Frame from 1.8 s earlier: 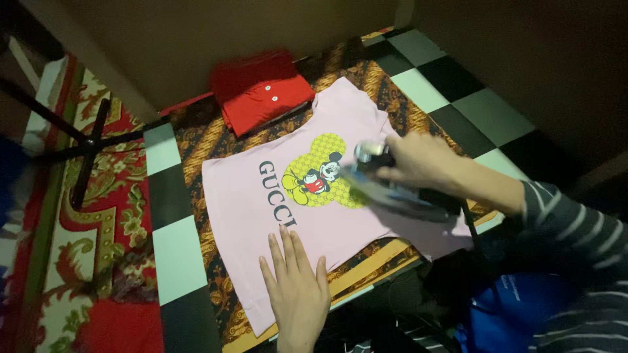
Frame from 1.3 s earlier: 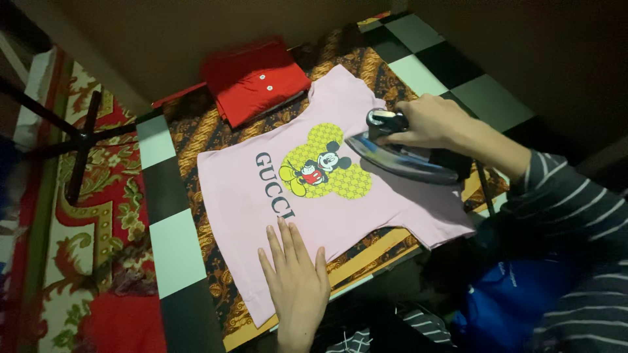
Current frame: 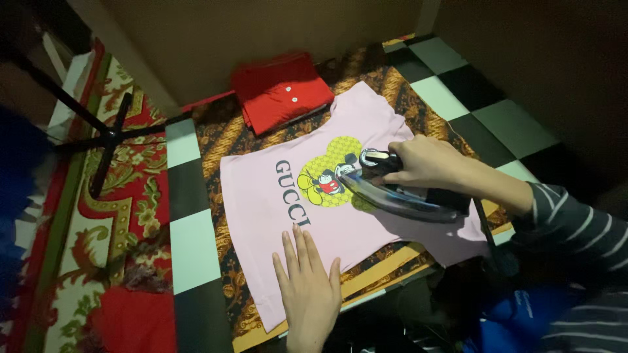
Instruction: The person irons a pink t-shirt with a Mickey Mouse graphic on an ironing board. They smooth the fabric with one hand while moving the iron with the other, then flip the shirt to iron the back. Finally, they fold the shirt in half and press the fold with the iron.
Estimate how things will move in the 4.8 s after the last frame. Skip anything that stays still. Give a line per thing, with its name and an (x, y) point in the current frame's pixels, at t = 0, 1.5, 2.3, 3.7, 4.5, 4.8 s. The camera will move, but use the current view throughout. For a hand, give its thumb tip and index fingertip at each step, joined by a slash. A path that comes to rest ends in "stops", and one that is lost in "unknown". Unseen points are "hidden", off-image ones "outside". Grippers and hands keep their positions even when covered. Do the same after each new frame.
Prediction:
pink Mickey Mouse t-shirt: (334, 196) (334, 196) (334, 196) (334, 196) (334, 196) (342, 187)
black clothes iron: (402, 191) (353, 167) (373, 165) (494, 86) (507, 85) (507, 85)
left hand: (337, 259)/(303, 232) (341, 260)/(303, 234) (339, 261)/(302, 234) (335, 268)/(304, 238) (262, 310)/(263, 290) (256, 314)/(260, 288)
right hand: (383, 180)/(400, 159) (328, 148)/(354, 141) (349, 148)/(378, 137) (503, 83)/(502, 95) (468, 227)/(482, 228) (489, 249)/(520, 258)

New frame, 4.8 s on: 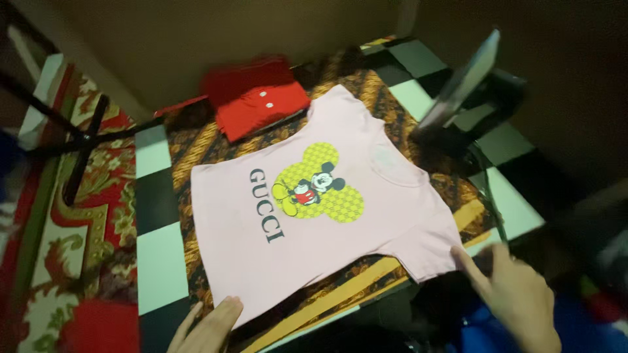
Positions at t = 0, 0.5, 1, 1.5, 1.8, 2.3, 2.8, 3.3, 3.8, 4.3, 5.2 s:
pink Mickey Mouse t-shirt: (309, 201) (319, 186) (302, 199) (289, 194) (290, 195) (289, 195) (290, 197) (338, 232) (250, 77) (296, 160) (318, 214)
left hand: (227, 333)/(231, 306) (139, 306)/(146, 277) (30, 131)/(29, 108) (241, 262)/(198, 230) (253, 303)/(212, 264) (239, 306)/(203, 266) (198, 319)/(205, 284) outside/(119, 318) outside/(29, 99) (181, 251)/(195, 236) (216, 256)/(219, 230)
right hand: (459, 259)/(489, 267) (513, 180)/(506, 181) (368, 1)/(379, 9) (380, 162)/(390, 146) (416, 218)/(425, 181) (411, 229)/(422, 189) (409, 228)/(427, 223) (422, 187)/(421, 198) (445, 87)/(438, 88) (445, 184)/(442, 180) (496, 247)/(498, 229)

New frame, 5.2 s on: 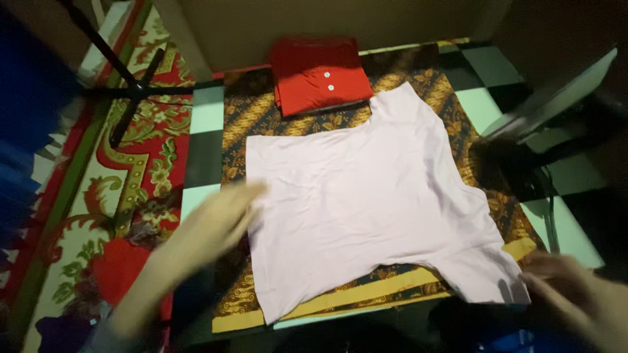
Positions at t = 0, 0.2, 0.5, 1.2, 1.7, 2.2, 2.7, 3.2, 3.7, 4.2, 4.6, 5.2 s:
black clothes iron: (557, 113) (557, 113) (550, 111) (395, 208) (453, 160) (339, 235) (321, 230) (313, 190) (283, 192) (306, 241) (360, 239) (314, 256)
left hand: (255, 215)/(261, 192) (294, 179)/(285, 144) (276, 167)/(248, 138) (298, 184)/(282, 155) (300, 188)/(284, 158) (293, 277)/(252, 230) (287, 286)/(245, 236) (285, 297)/(242, 243) stops
right hand: (537, 275)/(542, 257) (576, 193)/(619, 180) (563, 126)/(571, 127) (380, 191)/(407, 170) (438, 128)/(476, 126) (352, 233)/(361, 201) (344, 237)/(347, 199) (306, 175)/(334, 155) (283, 192)/(304, 161) (326, 243)/(330, 208) (411, 229)/(412, 199) (338, 250)/(348, 213)

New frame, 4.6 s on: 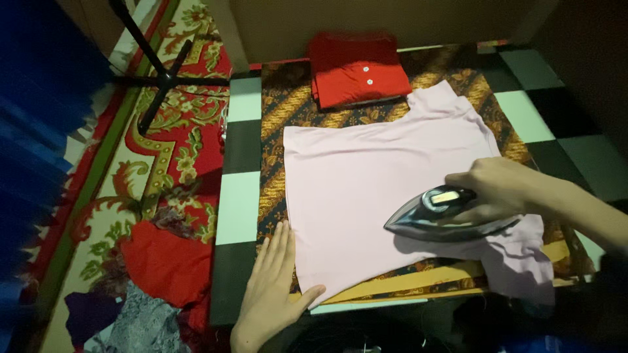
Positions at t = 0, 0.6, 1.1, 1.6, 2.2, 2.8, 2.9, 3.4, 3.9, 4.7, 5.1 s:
black clothes iron: (446, 218) (388, 234) (404, 195) (371, 164) (338, 132) (384, 147) (377, 140) (358, 141) (421, 177) (389, 169) (367, 157)
left hand: (324, 287)/(288, 227) (322, 289)/(283, 227) (383, 257)/(344, 218) (383, 260)/(343, 223) (383, 258)/(345, 221) (383, 256)/(343, 219) (382, 257)/(343, 221) (382, 254)/(343, 217) (383, 255)/(344, 219) stops
right hand: (452, 227)/(453, 199) (381, 242)/(390, 208) (390, 196)/(408, 168) (359, 163)/(356, 139) (316, 136)/(333, 111) (358, 147)/(374, 114) (350, 136)/(369, 110) (336, 142)/(354, 113) (408, 177)/(413, 148) (373, 171)/(384, 142) (353, 158)/(351, 132)

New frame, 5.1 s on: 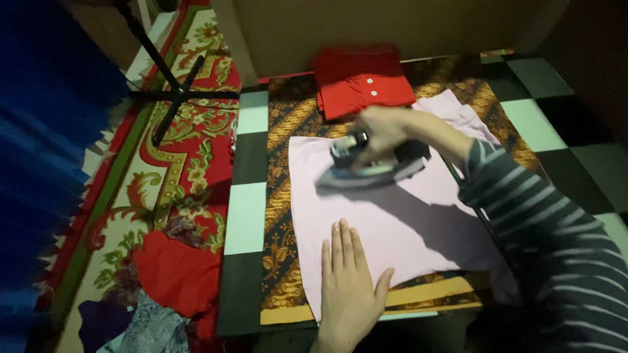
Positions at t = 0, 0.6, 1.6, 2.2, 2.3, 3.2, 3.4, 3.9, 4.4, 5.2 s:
black clothes iron: (371, 167) (355, 152) (425, 252) (441, 237) (474, 229) (428, 229) (481, 206) (358, 182) (358, 219) (453, 218)
left hand: (389, 268)/(348, 230) (346, 282)/(314, 245) (321, 286)/(294, 253) (309, 287)/(292, 253) (309, 287)/(292, 253) (326, 289)/(294, 254) (334, 283)/(298, 246) (353, 273)/(305, 239) (354, 273)/(293, 237) (406, 263)/(367, 224)
right hand: (356, 167)/(356, 142) (334, 156)/(349, 134) (439, 263)/(421, 230) (446, 248)/(435, 222) (477, 235)/(475, 208) (424, 240)/(413, 208) (470, 210)/(468, 189) (335, 183)/(354, 156) (357, 226)/(342, 200) (457, 227)/(447, 194)

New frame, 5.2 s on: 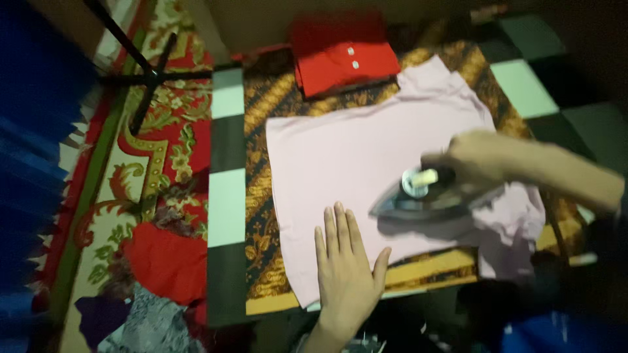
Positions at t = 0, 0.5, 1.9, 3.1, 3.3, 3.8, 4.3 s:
black clothes iron: (432, 196) (452, 124) (326, 185) (376, 150) (371, 131) (470, 210) (430, 201)
left hand: (385, 249)/(343, 213) (382, 251)/(338, 214) (317, 270)/(261, 246) (352, 254)/(312, 220) stops
right hand: (436, 205)/(425, 171) (440, 125)/(443, 93) (302, 194)/(314, 164) (351, 153)/(369, 126) (349, 139)/(349, 108) (477, 218)/(470, 196) (432, 207)/(423, 176)

